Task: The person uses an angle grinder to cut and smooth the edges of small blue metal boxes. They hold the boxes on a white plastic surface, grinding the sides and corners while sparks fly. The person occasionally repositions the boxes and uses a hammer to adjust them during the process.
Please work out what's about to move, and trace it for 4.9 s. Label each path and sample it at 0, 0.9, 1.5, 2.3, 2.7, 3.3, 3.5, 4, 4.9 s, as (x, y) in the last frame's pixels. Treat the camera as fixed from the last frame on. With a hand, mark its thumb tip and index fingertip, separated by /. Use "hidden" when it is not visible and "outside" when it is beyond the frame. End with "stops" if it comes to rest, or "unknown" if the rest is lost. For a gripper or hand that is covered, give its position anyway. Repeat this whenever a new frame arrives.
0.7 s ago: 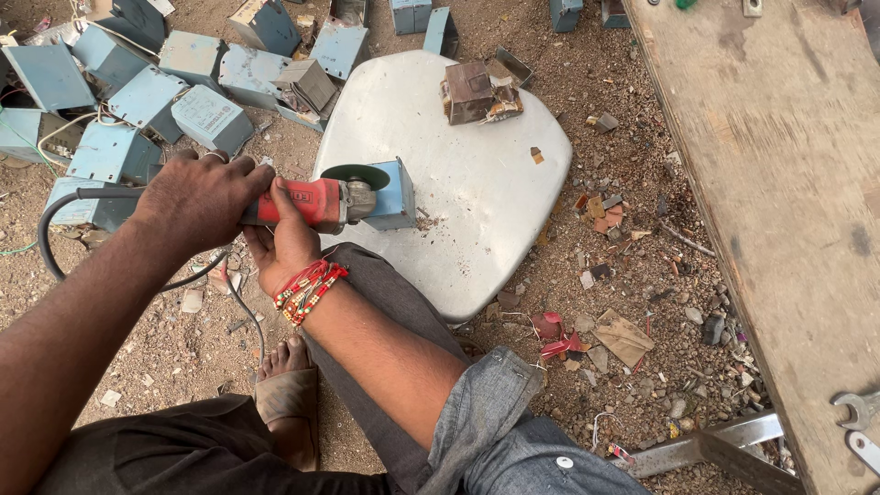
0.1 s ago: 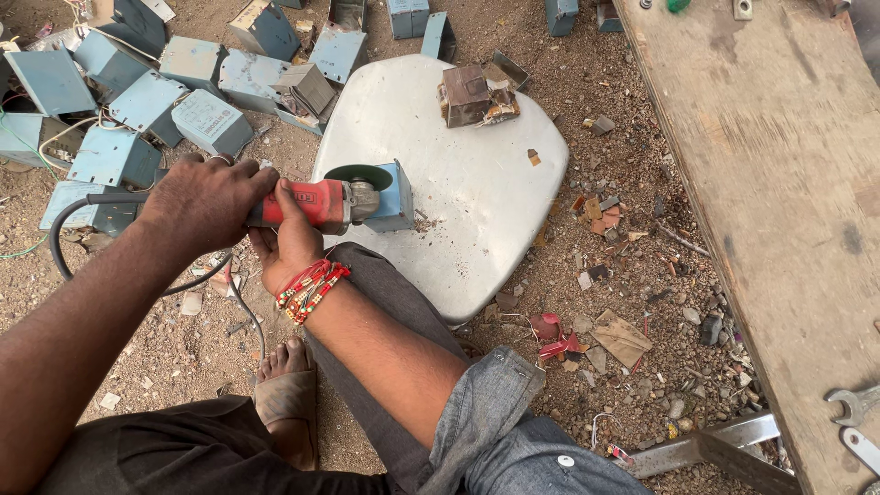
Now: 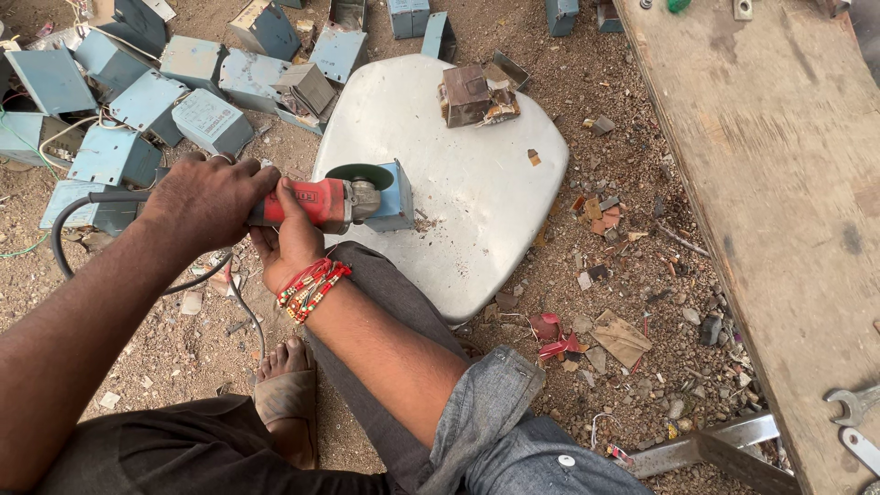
red angle grinder: (309, 203) (318, 200) (321, 200) (330, 199) (333, 199) (338, 198) (340, 198) (330, 195) (134, 141)
left hand: (252, 220)/(262, 182) (262, 221)/(272, 179) (262, 224)/(276, 178) (272, 229)/(285, 180) (276, 226)/(288, 178) (281, 224)/(294, 177) (281, 224)/(297, 177) (274, 234)/(273, 178) (167, 228)/(93, 190)
right hand: (287, 183)/(275, 194) (297, 179)/(286, 191) (302, 177)/(290, 191) (312, 177)/(299, 186) (313, 176)/(301, 185) (321, 175)/(307, 183) (323, 175)/(308, 182) (303, 179)/(298, 184) (398, 244)/(410, 164)

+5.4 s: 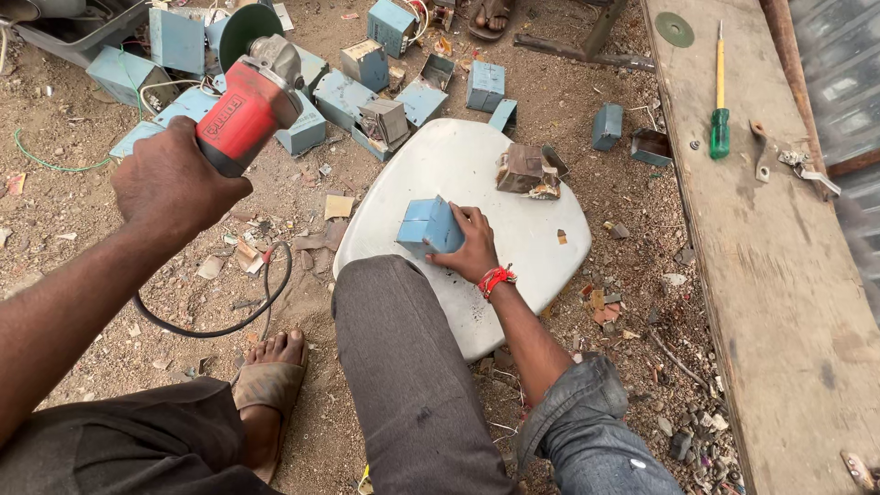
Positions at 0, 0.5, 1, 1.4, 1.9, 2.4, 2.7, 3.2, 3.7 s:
red angle grinder: (245, 113) (318, 126) (396, 214) (387, 220) (393, 218) (396, 220) (398, 224) (403, 225) (406, 225)
small blue metal box: (429, 228) (439, 238) (449, 248) stops
left hand: (244, 191)/(195, 153) (294, 191)/(267, 142) (346, 227)/(355, 188) (342, 223)/(368, 191) (345, 216)/(373, 185) (355, 210)/(380, 188) (356, 214)/(383, 191) (358, 219)/(386, 193) (355, 224)/(384, 194)
right hand: (428, 263)/(450, 208) (417, 205)/(409, 201) (376, 192)/(356, 194) (378, 194)/(342, 196) (387, 191)/(349, 193) (391, 194)/(349, 193) (394, 197)/(357, 196) (396, 199)/(359, 203) (402, 199)/(363, 203)

